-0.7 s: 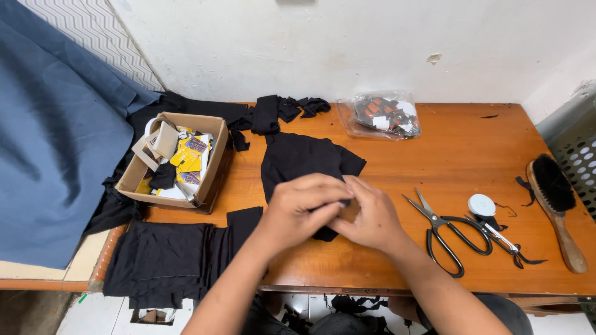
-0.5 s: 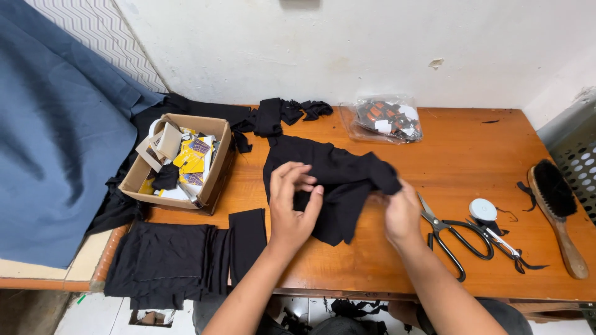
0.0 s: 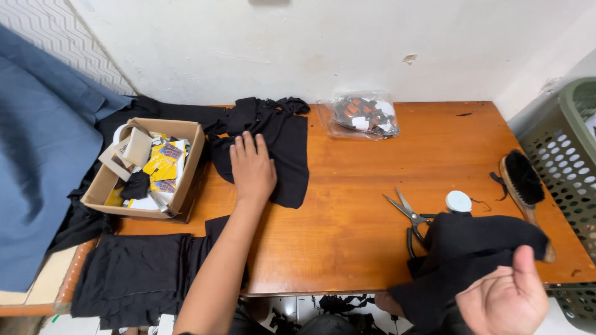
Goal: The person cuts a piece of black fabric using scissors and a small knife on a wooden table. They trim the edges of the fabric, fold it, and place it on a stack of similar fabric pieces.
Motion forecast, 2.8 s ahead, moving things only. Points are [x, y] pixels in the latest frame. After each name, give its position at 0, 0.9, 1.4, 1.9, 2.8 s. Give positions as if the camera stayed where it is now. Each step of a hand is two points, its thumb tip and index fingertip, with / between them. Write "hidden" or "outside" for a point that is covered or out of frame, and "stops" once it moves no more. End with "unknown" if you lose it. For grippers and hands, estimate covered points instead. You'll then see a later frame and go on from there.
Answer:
black fabric piece: [463, 259] [372, 283] [365, 278] [373, 273] [328, 208]
black fabric piece: [276, 158] [264, 165] stops
left hand: [281, 162]/[266, 138] [341, 288]/[337, 266] [325, 285]/[324, 287] [331, 276]/[337, 270] [241, 180]/[236, 170]
right hand: [523, 250]/[487, 217] [397, 255]/[392, 251] [406, 231]/[398, 237] [406, 229]/[381, 232] [415, 124]/[405, 130]

